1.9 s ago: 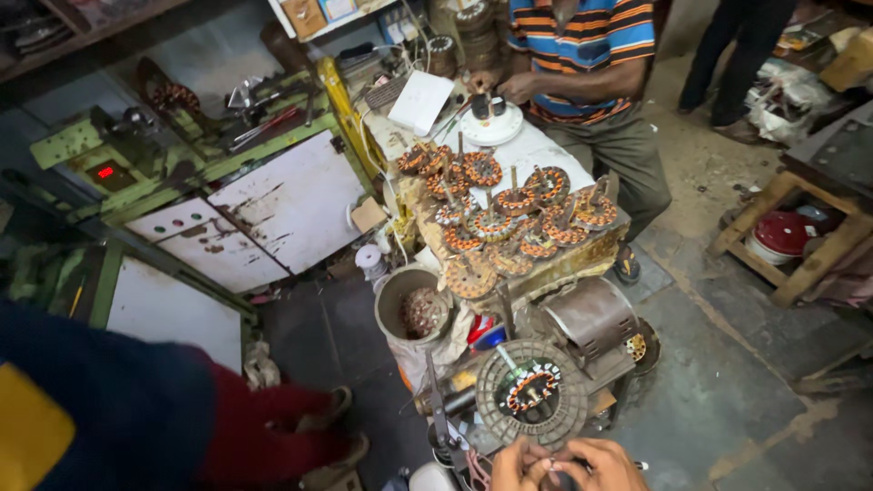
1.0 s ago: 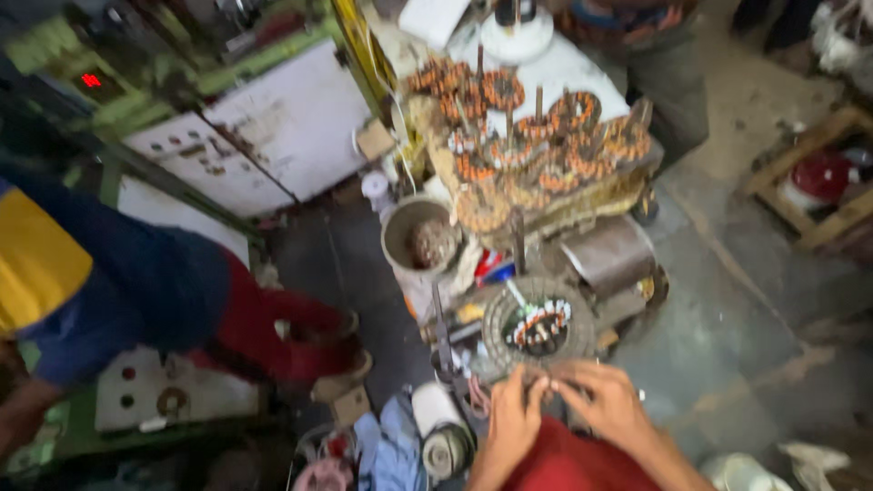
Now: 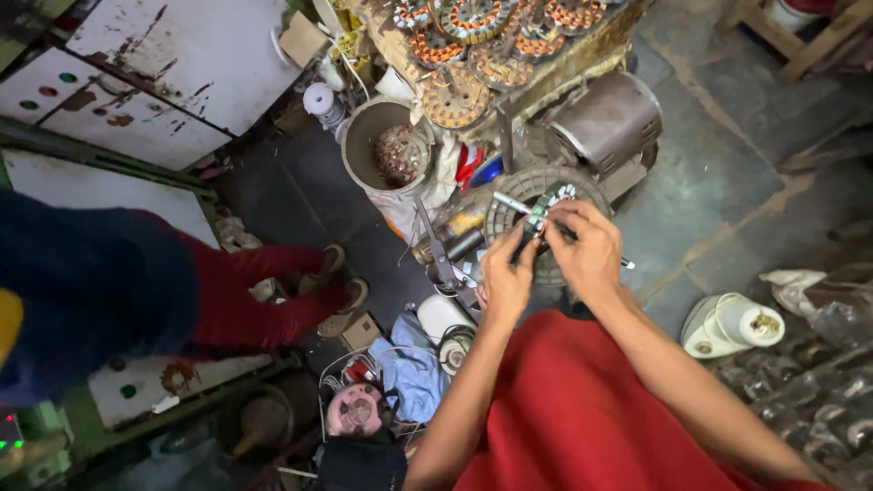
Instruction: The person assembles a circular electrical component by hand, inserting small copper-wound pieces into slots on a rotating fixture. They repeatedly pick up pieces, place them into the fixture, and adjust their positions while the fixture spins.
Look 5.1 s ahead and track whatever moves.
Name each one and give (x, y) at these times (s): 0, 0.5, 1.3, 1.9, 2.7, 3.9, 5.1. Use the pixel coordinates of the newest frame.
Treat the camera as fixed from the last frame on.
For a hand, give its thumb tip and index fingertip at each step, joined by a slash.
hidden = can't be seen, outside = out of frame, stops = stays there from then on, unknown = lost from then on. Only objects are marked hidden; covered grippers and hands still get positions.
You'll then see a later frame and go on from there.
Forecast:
copper-wound fan stator with steel shaft: (544, 214) (560, 220) (560, 202) (552, 197) (559, 200) (557, 183) (539, 196)
left hand: (533, 240)/(525, 218) (545, 242)/(541, 220) (555, 210)/(545, 197) (548, 207)/(541, 193) (557, 212)/(544, 199) (555, 198)/(546, 185) (561, 204)/(540, 188)
right hand: (547, 222)/(550, 212) (565, 230)/(566, 197) (570, 207)/(558, 188) (563, 203)/(552, 184) (564, 210)/(561, 188) (566, 192)/(562, 172) (569, 191)/(561, 175)

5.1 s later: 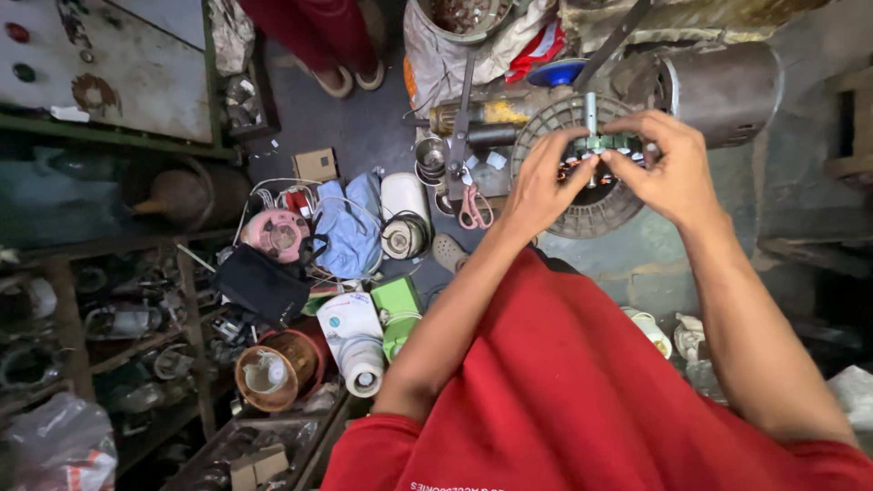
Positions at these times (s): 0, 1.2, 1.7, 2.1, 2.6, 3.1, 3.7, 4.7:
copper-wound fan stator with steel shaft: (595, 145) (463, 233) (463, 233) (463, 233) (463, 233) (461, 179) (474, 188) (485, 185)
small dark-handled metal tool: hidden hidden hidden hidden hidden hidden (551, 145) (519, 66)
left hand: (590, 163)/(579, 133) (478, 236)/(477, 227) (494, 238)/(494, 232) (484, 241)/(484, 231) (465, 187)/(457, 161) (479, 184)/(473, 160) (486, 188)/(479, 165) (487, 183)/(473, 144)

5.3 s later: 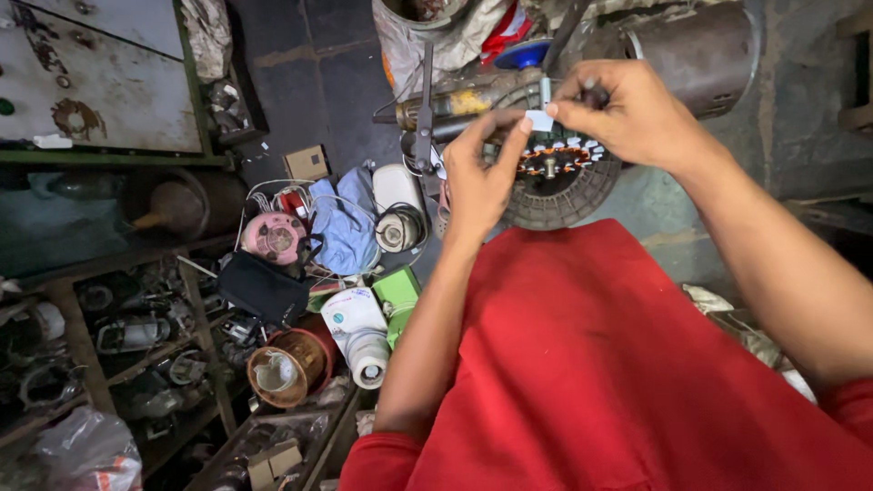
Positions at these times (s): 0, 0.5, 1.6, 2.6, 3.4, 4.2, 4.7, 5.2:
copper-wound fan stator with steel shaft: (554, 151) (554, 151) (554, 151) (554, 151) (554, 151) (554, 151) (554, 151) (624, 148)
small dark-handled metal tool: (593, 95) (649, 177) (698, 239) (688, 247) (592, 239) (616, 221) (634, 207) (635, 188)
small white insulation paper piece: (539, 121) hidden hidden (482, 214) (555, 238) (555, 239) (604, 181) (608, 160)
left hand: (525, 123)/(520, 115) (444, 180)/(446, 181) (477, 151)/(472, 158) (484, 218)/(472, 214) (547, 246)/(547, 229) (549, 241)/(550, 234) (585, 187)/(574, 141) (595, 172)/(604, 138)
right hand: (554, 111)/(559, 105) (680, 107)/(661, 103) (695, 201)/(691, 202) (673, 203)/(676, 204) (567, 246)/(564, 235) (568, 244)/(568, 234) (609, 191)/(618, 178) (618, 163)/(630, 157)

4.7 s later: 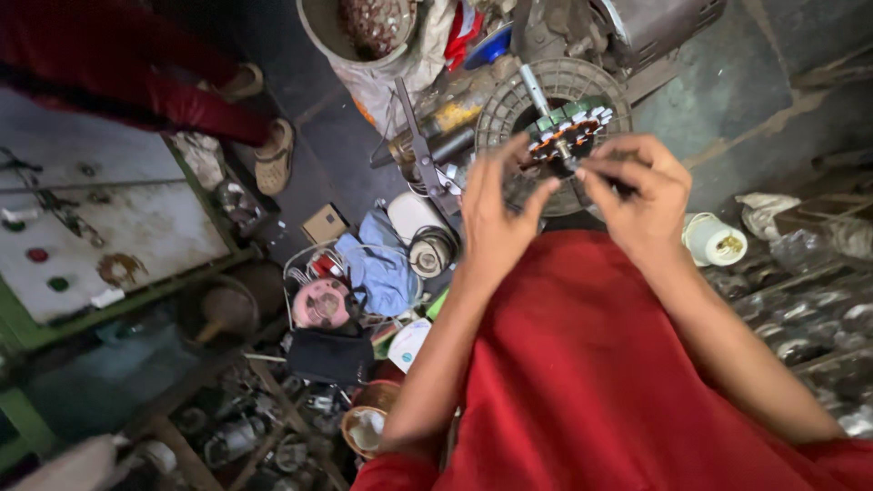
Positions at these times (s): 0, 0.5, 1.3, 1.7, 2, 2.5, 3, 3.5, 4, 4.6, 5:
copper-wound fan stator with steel shaft: (562, 134) (588, 123) (601, 127) (591, 126) (589, 128) (586, 131) (581, 125) (581, 120) (593, 145) (594, 152) (583, 133)
small dark-handled metal tool: (614, 181) (609, 161) (658, 101) (643, 100) (638, 117) (634, 123) hidden hidden hidden hidden hidden
small white insulation paper piece: (574, 165) (573, 143) hidden hidden hidden hidden hidden hidden hidden hidden hidden
left hand: (553, 180)/(522, 142) (567, 157)/(563, 122) (589, 145)/(580, 112) (586, 136)/(576, 113) (584, 141)/(572, 118) (578, 139)/(571, 120) (585, 136)/(566, 116) (579, 131)/(565, 111) (586, 156)/(574, 134) (586, 163)/(572, 141) (574, 146)/(564, 119)
right hand: (583, 174)/(587, 159) (584, 143)/(592, 134) (609, 139)/(606, 91) (604, 132)/(590, 103) (604, 133)/(590, 107) (598, 135)/(586, 109) (590, 131)/(585, 99) (590, 126)/(579, 96) (608, 142)/(602, 122) (604, 152)/(604, 127) (589, 133)/(587, 109)

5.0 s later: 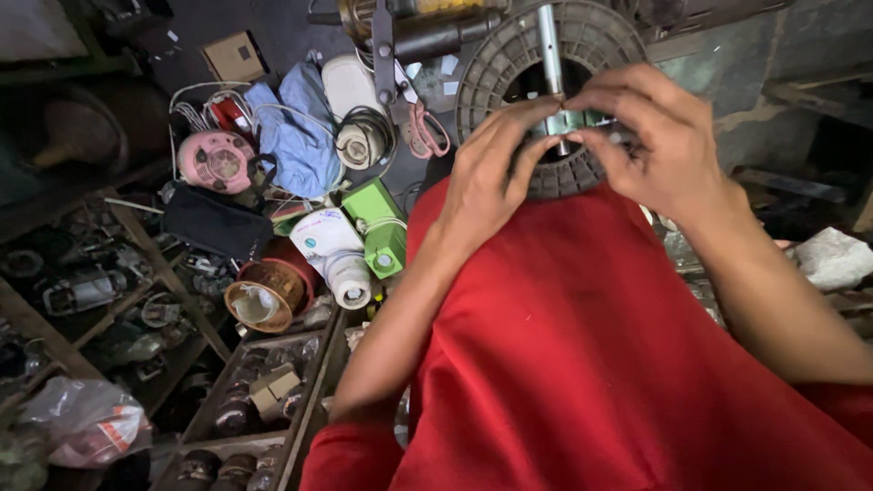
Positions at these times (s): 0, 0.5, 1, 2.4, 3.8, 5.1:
copper-wound fan stator with steel shaft: (565, 121) (576, 105) (586, 109) (587, 117) (591, 77) (696, 185)
small dark-handled metal tool: hidden hidden (670, 103) (670, 132) (686, 100) (850, 184)
left hand: (550, 141)/(550, 105) (560, 125)/(557, 98) (589, 134)/(583, 93) (564, 155)/(575, 112) (573, 106)/(563, 54) (642, 247)/(686, 198)
right hand: (572, 130)/(581, 103) (590, 121)/(599, 81) (609, 119)/(617, 82) (637, 113)/(640, 84) (647, 87)/(652, 57) (771, 145)/(777, 126)

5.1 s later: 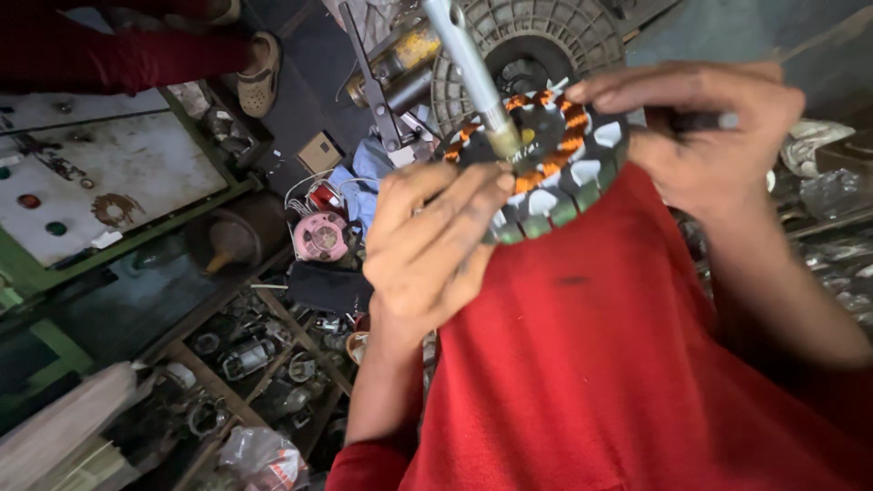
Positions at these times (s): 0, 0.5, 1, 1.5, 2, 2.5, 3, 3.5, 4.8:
copper-wound fan stator with steel shaft: (529, 161) (532, 187) (533, 109) (521, 64) (494, 65) (478, 61) (481, 60) (486, 70) (589, 65)
small dark-handled metal tool: (696, 121) (722, 162) (687, 79) (614, 42) hidden hidden hidden hidden (786, 22)
left hand: (495, 225)/(490, 177) (511, 243)/(513, 224) (525, 146)/(498, 98) (524, 88)/(500, 45) (493, 77)/(473, 52) (487, 74)/(467, 47) (486, 83)/(461, 59) (486, 88)/(469, 64) (472, 91)/(455, 83)
right hand: (604, 106)/(607, 87) (616, 128)/(630, 122) (601, 98)/(624, 53) (575, 55)/(586, 18) (529, 74)/(523, 26) (500, 62)/(484, 27) (504, 65)/(482, 23) (500, 78)/(486, 42) (704, 36)/(725, 6)

